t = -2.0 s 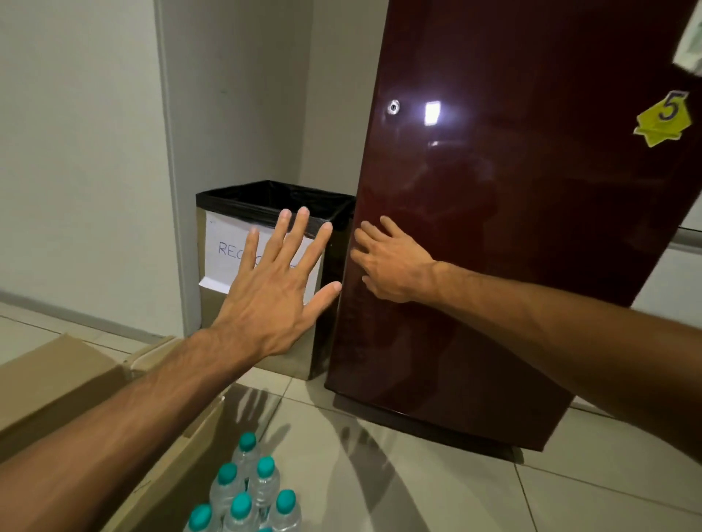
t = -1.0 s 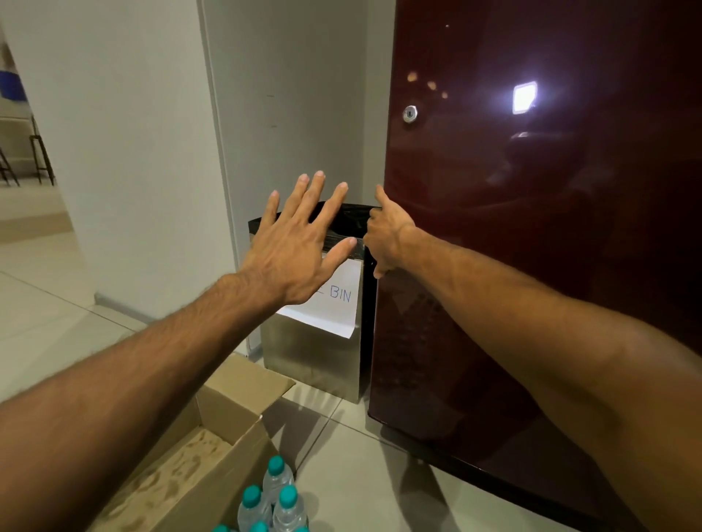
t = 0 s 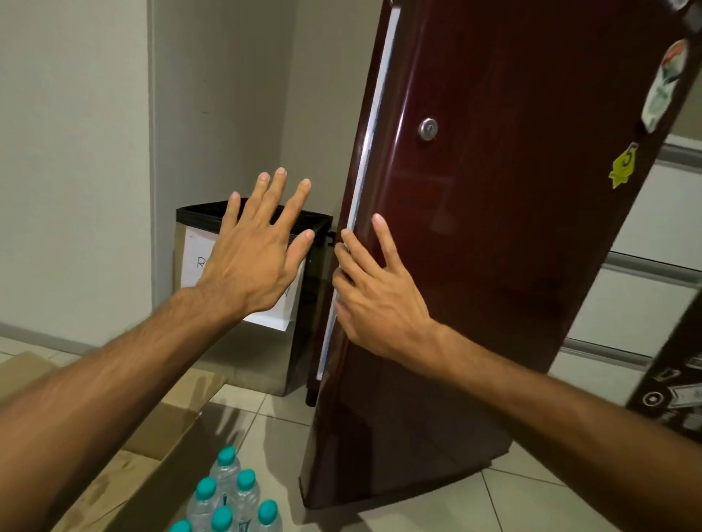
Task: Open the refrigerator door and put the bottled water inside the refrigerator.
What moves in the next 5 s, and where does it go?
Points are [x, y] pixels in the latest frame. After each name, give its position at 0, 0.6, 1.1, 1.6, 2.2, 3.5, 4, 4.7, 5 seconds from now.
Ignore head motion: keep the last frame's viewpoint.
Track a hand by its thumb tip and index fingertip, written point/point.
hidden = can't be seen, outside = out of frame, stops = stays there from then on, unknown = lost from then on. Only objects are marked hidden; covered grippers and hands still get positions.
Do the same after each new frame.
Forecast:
maroon refrigerator door: [483, 241] [505, 256] [629, 278] outside outside [636, 313] stops
left hand: [307, 229]/[300, 178] [351, 260]/[342, 201] [406, 265]/[398, 205] [458, 269]/[445, 206] [494, 295]/[481, 233] [487, 268]/[479, 226] [458, 246]/[454, 211] [424, 218]/[416, 190] [417, 218]/[408, 192]
right hand: [340, 296]/[348, 269] [437, 391]/[412, 321] [413, 323]/[449, 231] [491, 335]/[552, 249] [612, 334]/[695, 267] [526, 309]/[540, 278] [478, 289]/[484, 267] [439, 257]/[446, 235] [438, 237]/[440, 222]

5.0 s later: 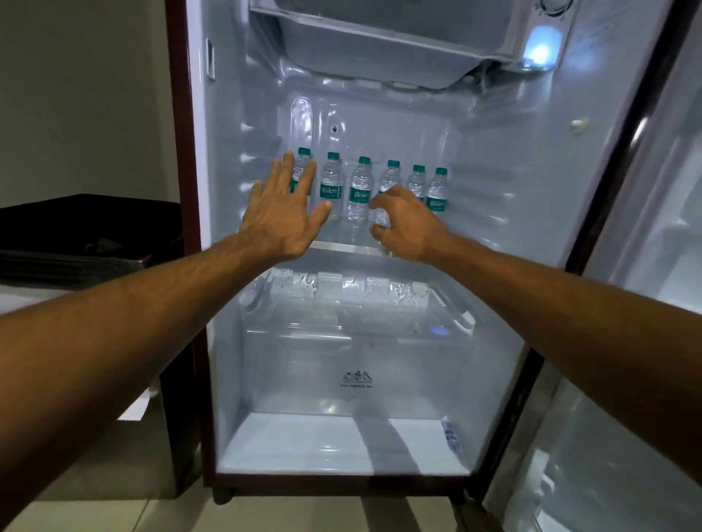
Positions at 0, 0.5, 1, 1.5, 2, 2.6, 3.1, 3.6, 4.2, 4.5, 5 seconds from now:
small water bottle with teal cap: [302, 176] [302, 176] [302, 176] [302, 184] [294, 192] [285, 194] stops
small water bottle with teal cap: [330, 186] [330, 186] [330, 186] [330, 186] [330, 186] [330, 186] [330, 186] [331, 188] [327, 182] [322, 192] [321, 197]
left hand: [331, 202]/[311, 158] [318, 188]/[300, 148] [327, 182]/[306, 148] [310, 259]/[288, 235] [310, 278]/[282, 244] [312, 274]/[282, 248] [310, 278]/[281, 245] [314, 283]/[280, 246] [319, 287]/[282, 246] stops
right hand: [372, 229]/[374, 204] [328, 188]/[328, 170] [293, 159]/[293, 140] [294, 164]/[301, 151] [290, 162]/[298, 155] [275, 163]/[287, 157] [277, 136]/[295, 144] [329, 166]/[335, 155] [319, 156]/[333, 146] [316, 162]/[328, 156] [310, 166]/[320, 158]

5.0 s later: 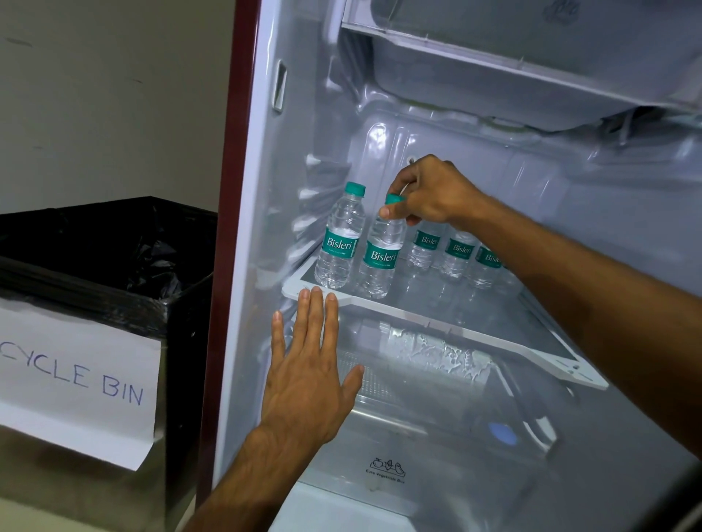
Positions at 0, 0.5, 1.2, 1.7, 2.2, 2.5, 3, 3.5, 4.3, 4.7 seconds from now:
small water bottle with teal cap: [427, 239] [427, 239] [428, 237] [427, 236] [431, 245] [428, 261] [421, 261] stops
small water bottle with teal cap: [458, 247] [458, 247] [458, 247] [458, 247] [458, 247] [458, 247] [458, 247] [461, 245] [460, 252] [462, 267]
left hand: [362, 360]/[327, 301] [357, 359]/[325, 302] [362, 363]/[327, 300] [388, 370]/[363, 307] [400, 366]/[375, 303] [400, 365]/[375, 301] [401, 365]/[377, 299] [399, 367]/[375, 304] [403, 365]/[379, 296] [408, 365]/[382, 296]
right hand: [377, 211]/[390, 200] [423, 178]/[434, 189] [432, 207]/[446, 198] [422, 203]/[441, 194] [436, 203]/[449, 199] [429, 215]/[442, 211] [420, 213]/[437, 212] [472, 215]/[481, 205] [466, 225]/[476, 215] [470, 229]/[479, 220]

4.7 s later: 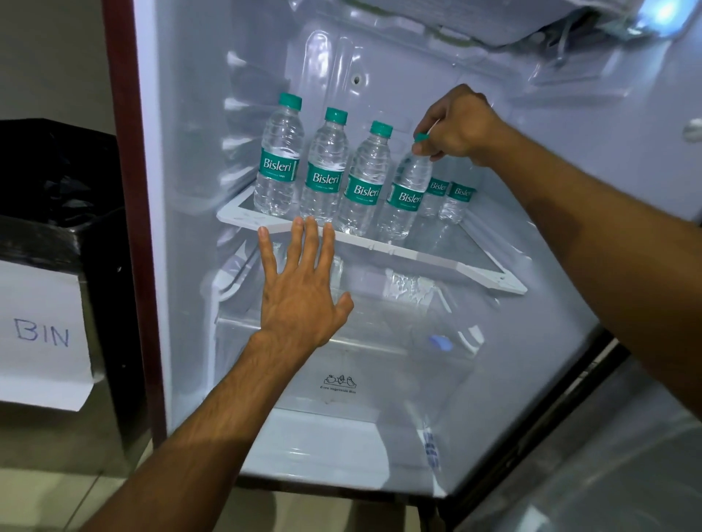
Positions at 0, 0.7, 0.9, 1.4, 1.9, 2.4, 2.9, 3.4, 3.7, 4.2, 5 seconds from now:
small water bottle with teal cap: [437, 188] [437, 188] [437, 188] [437, 188] [439, 187] [439, 202] stops
small water bottle with teal cap: [460, 193] [460, 193] [460, 193] [460, 193] [460, 193] [460, 193] [460, 193] [460, 193] [460, 193] [464, 191] [476, 209]
left hand: [353, 285]/[325, 219] [350, 288]/[326, 221] [349, 284]/[328, 219] [341, 291]/[328, 224] [340, 294]/[328, 224] [345, 291]/[329, 221] [340, 295]/[327, 224] [341, 294]/[327, 223] [340, 294]/[327, 224] [349, 291]/[330, 225] [358, 282]/[326, 223]
right hand: [413, 149]/[422, 140] [411, 121]/[424, 139] [451, 106]/[453, 125] [443, 156]/[452, 143] [440, 153]/[457, 143] [442, 154]/[462, 149] [446, 157]/[459, 151] [452, 128]/[466, 143] [487, 141]/[503, 135] [462, 168]/[471, 156] [486, 174]/[500, 170]

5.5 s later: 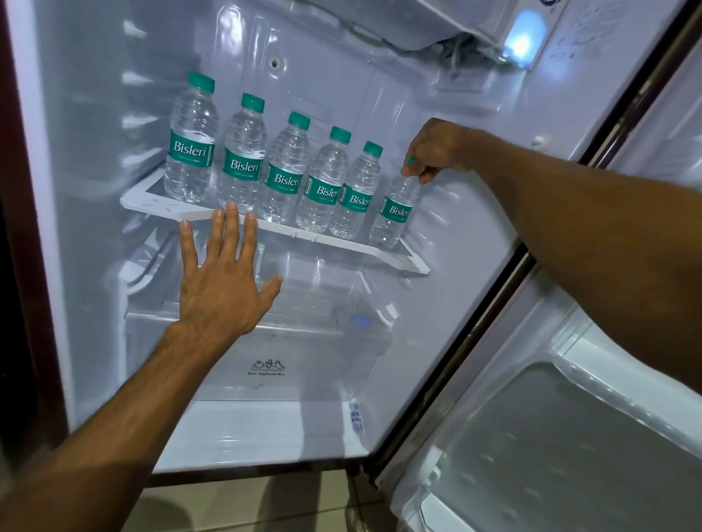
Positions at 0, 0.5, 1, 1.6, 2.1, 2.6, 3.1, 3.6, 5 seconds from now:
left hand: [281, 269]/[244, 208] [286, 264]/[253, 205] [292, 244]/[266, 182] [64, 474]/[29, 354] outside outside outside outside [228, 244]/[204, 206]
right hand: [405, 173]/[414, 173] [420, 141]/[436, 145] [336, 160]/[330, 170] [110, 344]/[107, 318] outside outside outside outside outside

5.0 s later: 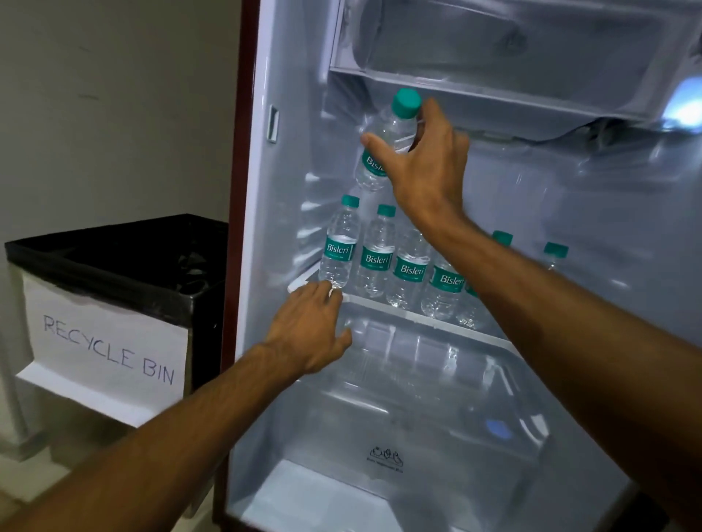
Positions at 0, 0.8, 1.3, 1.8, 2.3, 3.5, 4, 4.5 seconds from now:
small water bottle with teal cap: [386, 145] [366, 205] [363, 220] [363, 222] [354, 211] hidden hidden hidden
left hand: [355, 326]/[341, 292] [353, 311]/[337, 297] [351, 313]/[335, 300] [351, 314]/[335, 300] [349, 325]/[336, 295] outside outside outside
right hand: [366, 131]/[402, 116] [341, 202]/[367, 191] [356, 206]/[359, 208] [334, 204]/[354, 209] [365, 149]/[380, 169] outside outside outside

